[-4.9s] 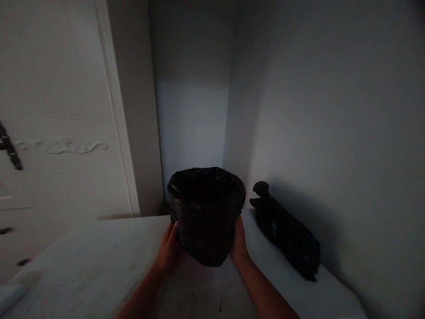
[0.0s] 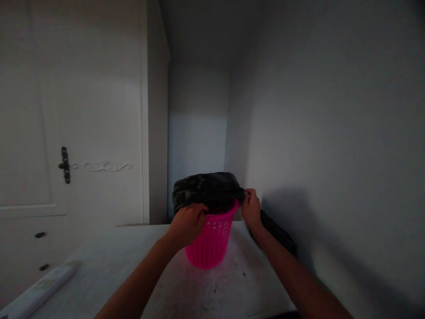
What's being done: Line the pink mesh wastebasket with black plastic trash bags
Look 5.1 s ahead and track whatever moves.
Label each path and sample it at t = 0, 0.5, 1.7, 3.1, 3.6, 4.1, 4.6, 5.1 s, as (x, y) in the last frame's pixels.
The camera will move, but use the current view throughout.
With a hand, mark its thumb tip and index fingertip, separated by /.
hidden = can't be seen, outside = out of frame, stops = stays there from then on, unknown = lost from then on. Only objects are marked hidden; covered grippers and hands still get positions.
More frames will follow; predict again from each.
wide-open black trash bag: (207, 192) (190, 190) (106, 213) (110, 250) stops
crumpled black trash bag: (279, 236) (279, 236) (279, 236) (269, 204) (224, 170) (214, 191) (200, 198) (202, 206)
left hand: (203, 214)/(209, 212) (206, 220)/(211, 225) (112, 238)/(113, 218) (205, 216)/(210, 209) (192, 176)/(193, 164) (205, 187)/(205, 175) (197, 193)/(195, 188) (203, 193)/(205, 190)
right hand: (245, 192)/(243, 193) (217, 165)/(217, 168) (177, 175)/(175, 172) (273, 190)/(267, 187) (241, 159)/(236, 157) (223, 176)/(223, 180) (213, 203)/(206, 197) (210, 202)/(210, 199)

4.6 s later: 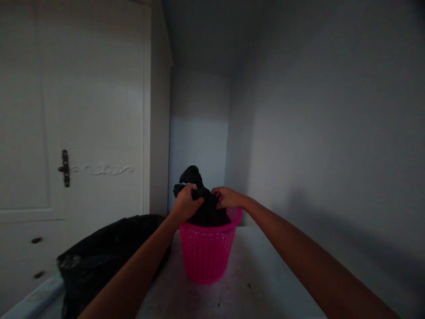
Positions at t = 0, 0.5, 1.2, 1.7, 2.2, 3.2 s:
crumpled black trash bag: (205, 204) (207, 212) (213, 216) (213, 218) (215, 210) (211, 236)
left hand: (200, 197)/(199, 192) (206, 198)/(208, 194) (209, 207)/(211, 205) (212, 194)/(214, 193) (201, 194)/(202, 195) (149, 277)/(170, 249)
right hand: (216, 208)/(209, 202) (214, 207)/(213, 203) (230, 203)/(222, 205) (216, 209)/(220, 210) (229, 202)/(225, 199) (270, 241)/(254, 224)

